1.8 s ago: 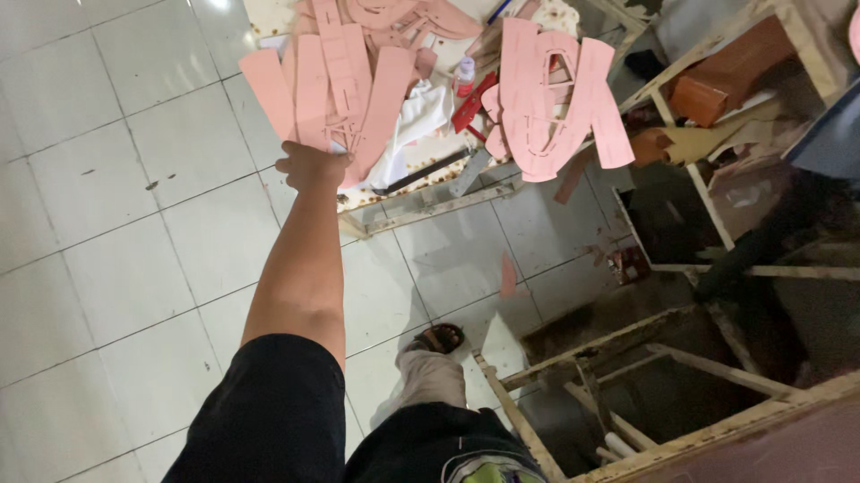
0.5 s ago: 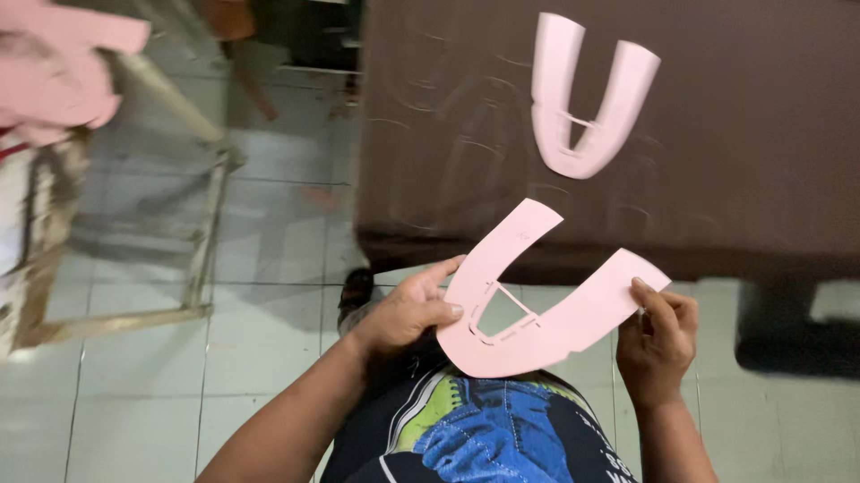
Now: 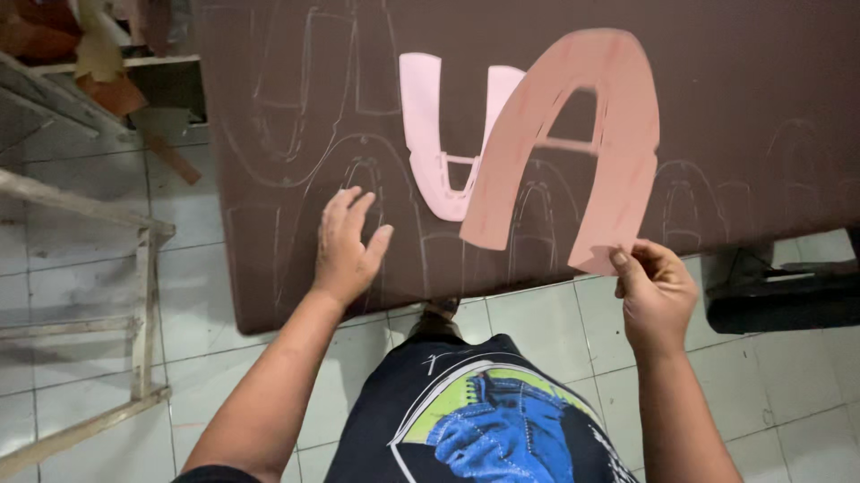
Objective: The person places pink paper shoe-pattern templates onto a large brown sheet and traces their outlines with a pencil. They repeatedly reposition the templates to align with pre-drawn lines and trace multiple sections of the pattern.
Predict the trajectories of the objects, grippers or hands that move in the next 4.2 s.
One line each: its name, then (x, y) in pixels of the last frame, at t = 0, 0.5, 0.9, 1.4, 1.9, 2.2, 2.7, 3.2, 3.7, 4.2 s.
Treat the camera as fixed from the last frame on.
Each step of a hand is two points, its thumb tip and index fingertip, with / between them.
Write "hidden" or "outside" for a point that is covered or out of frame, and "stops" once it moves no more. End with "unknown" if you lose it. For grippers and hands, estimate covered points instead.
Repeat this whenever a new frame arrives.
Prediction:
pink U-shaped paper template: (427, 158) (427, 158) (427, 158) (515, 96) stops
pink U-shaped paper template: (524, 131) (473, 74) stops
left hand: (387, 234)/(368, 201) (388, 219)/(366, 187) (411, 190)/(396, 168) (446, 160)/(443, 132) (446, 158)/(443, 131) (445, 158)/(439, 129) (445, 158)/(447, 133) stops
right hand: (619, 255)/(624, 249) (567, 132)/(564, 130) (557, 122)/(562, 126) (560, 128)/(563, 133) (561, 129)/(560, 133) (560, 130)/(562, 134) (560, 130)/(565, 136) (559, 131)/(565, 137) (559, 128)/(563, 133) (559, 125)/(563, 130)

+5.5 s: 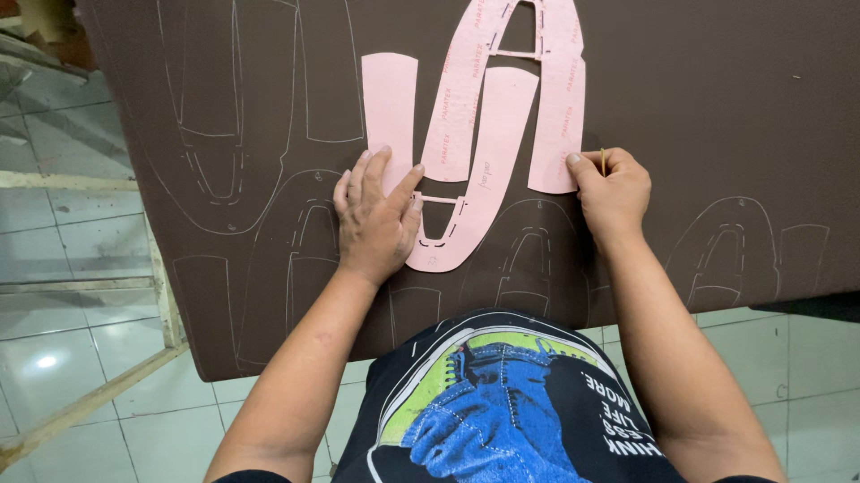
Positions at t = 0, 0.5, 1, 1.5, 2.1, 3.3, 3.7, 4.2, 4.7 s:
thin yellow pencil: (603, 162) (599, 163) (541, 181) (536, 181) (536, 183) stops
left hand: (419, 203)/(420, 172) (419, 203)/(421, 172) (389, 217)/(379, 170) (394, 247)/(368, 175) (397, 251)/(371, 178) (393, 244)/(373, 177) (391, 243)/(373, 175) (401, 249)/(371, 176) (400, 250)/(376, 178)
right hand: (574, 156)/(578, 163) (573, 157)/(580, 165) (520, 189)/(530, 168) (509, 195)/(519, 155) (511, 194)/(519, 153) (505, 194)/(518, 152) (499, 201)/(518, 154) stops

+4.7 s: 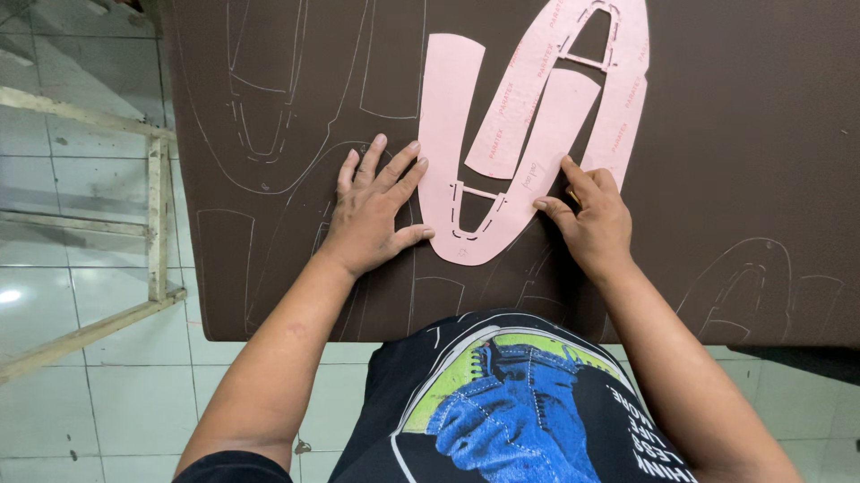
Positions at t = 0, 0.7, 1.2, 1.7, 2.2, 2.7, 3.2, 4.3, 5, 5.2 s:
pink U-shaped paper template: (535, 174) (501, 222) (454, 102) (520, 192) (521, 188) (521, 181) (515, 196) (537, 155) (535, 161) (537, 163)
thin yellow pencil: (574, 195) hidden hidden (420, 57) (428, 28) (478, 39) (470, 98) (465, 196) (505, 192) (510, 191)
left hand: (433, 237)/(423, 161) (459, 224)/(430, 182) (471, 225)/(457, 204) (445, 227)/(443, 164) (427, 202)/(435, 128) (423, 183)/(437, 114) (423, 227)/(435, 118) (427, 229)/(433, 114) (430, 184)/(434, 117) (429, 183)/(435, 123)
right hand: (539, 205)/(566, 161) (482, 156)/(477, 152) (421, 176)/(418, 171) (423, 55)/(429, 56) (442, 16)/(440, 23) (481, 30)/(490, 26) (478, 102)/(480, 99) (481, 211)/(477, 201) (513, 192)/(517, 187) (521, 194)/(522, 187)

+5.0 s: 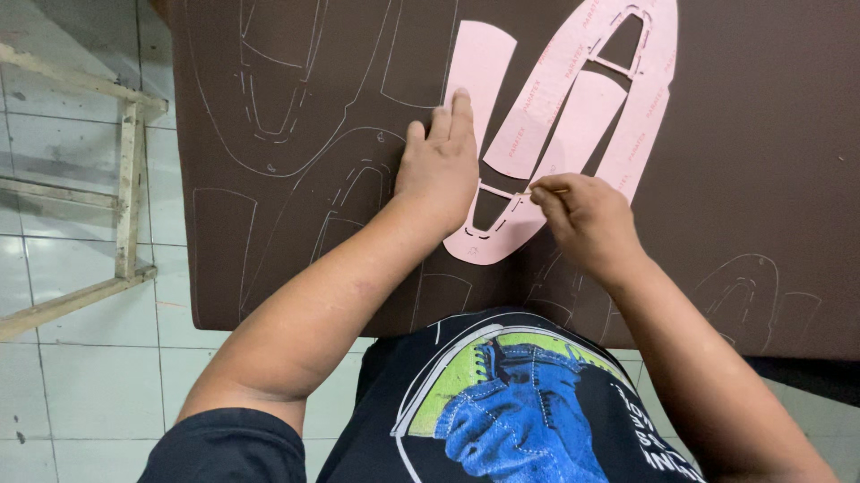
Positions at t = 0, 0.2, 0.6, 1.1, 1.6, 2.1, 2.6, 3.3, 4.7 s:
pink U-shaped paper template: (558, 164) (559, 165) (559, 164) (547, 186) (556, 175) (563, 168) (562, 169) (552, 175) (564, 155)
thin yellow pencil: (527, 193) (531, 193) (533, 191) (563, 131) (596, 69) (632, 83) (613, 132) hidden (484, 183)
left hand: (447, 178)/(457, 109) (445, 177)/(457, 115) (448, 182)/(458, 117) (456, 172)/(466, 108) (478, 186)/(526, 135) (496, 198)/(547, 162) (492, 192)/(546, 164) (457, 206)/(497, 134) (456, 225)/(467, 135)
right hand: (536, 194)/(539, 189) (543, 196)/(544, 190) (540, 197)/(541, 191) (562, 157)/(564, 154) (604, 63)/(607, 63) (643, 76)/(646, 76) (619, 140)/(620, 138) (502, 287)/(487, 268) (492, 197)/(491, 187)

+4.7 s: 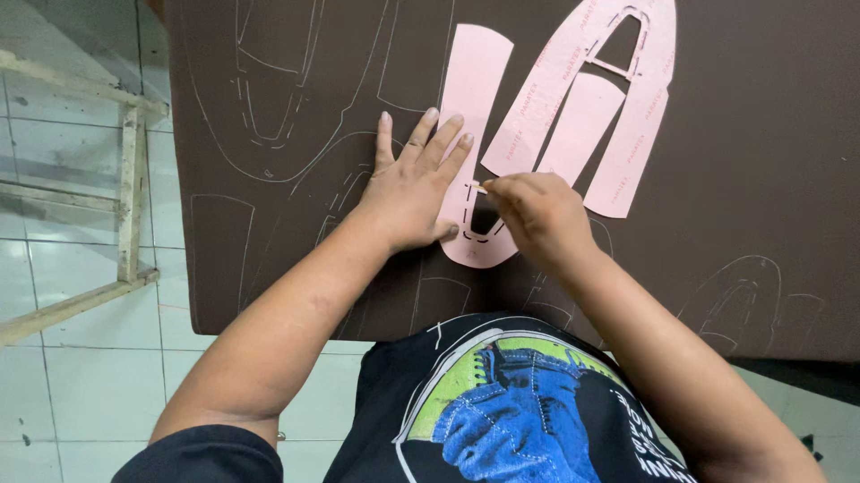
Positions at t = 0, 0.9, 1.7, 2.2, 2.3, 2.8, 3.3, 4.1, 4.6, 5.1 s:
pink U-shaped paper template: (562, 158) (549, 181) (550, 179) (550, 179) (552, 179) (554, 178) (553, 177) (521, 223) (553, 182) (547, 191)
thin yellow pencil: (481, 188) (473, 234) (496, 243) (514, 225) (518, 221) (534, 204) (535, 207) (608, 182) (647, 168) (675, 157)
left hand: (454, 229)/(465, 139) (455, 235)/(464, 147) (461, 238)/(463, 146) (460, 238)/(463, 145) (460, 238)/(463, 145) (460, 238)/(463, 145) (462, 238)/(465, 146) (457, 233)/(457, 205) (482, 232)/(455, 183) (466, 211)/(429, 159)
right hand: (490, 201)/(488, 192) (489, 251)/(481, 241) (509, 257)/(507, 250) (524, 236)/(524, 231) (531, 225)/(534, 221) (544, 207)/(548, 204) (539, 211)/(542, 206) (537, 167)/(529, 161) (611, 177)/(665, 163) (641, 162)/(659, 160)

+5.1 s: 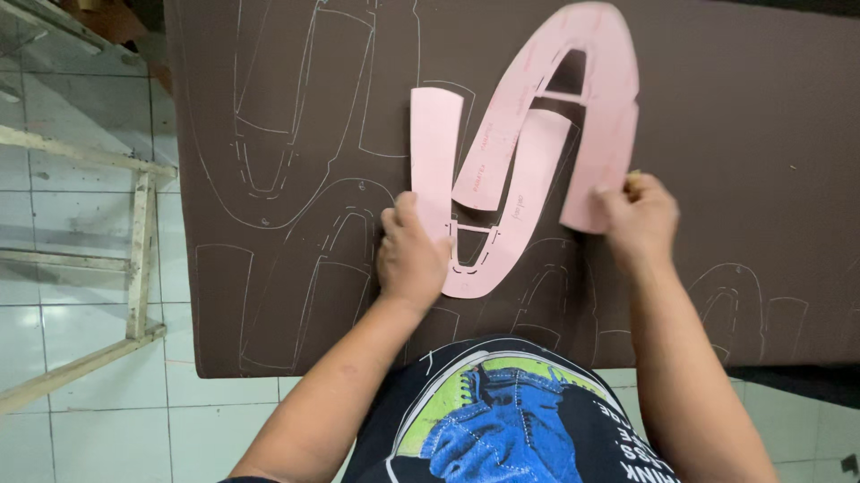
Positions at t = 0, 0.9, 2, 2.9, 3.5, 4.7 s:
pink U-shaped paper template: (519, 217) (513, 249) (509, 122) stops
pink U-shaped paper template: (508, 110) (375, 45) stops
thin yellow pencil: (632, 178) (639, 153) (636, 172) (638, 170) (635, 172) (626, 175)
left hand: (447, 242)/(409, 198) (418, 272)/(425, 261) (460, 209)/(463, 176) (463, 204)/(465, 173) stops
right hand: (602, 186)/(619, 182) (659, 125)/(605, 155) (605, 174)/(612, 173) (609, 169)/(615, 166) (599, 180)/(614, 168) (597, 182)/(615, 170)

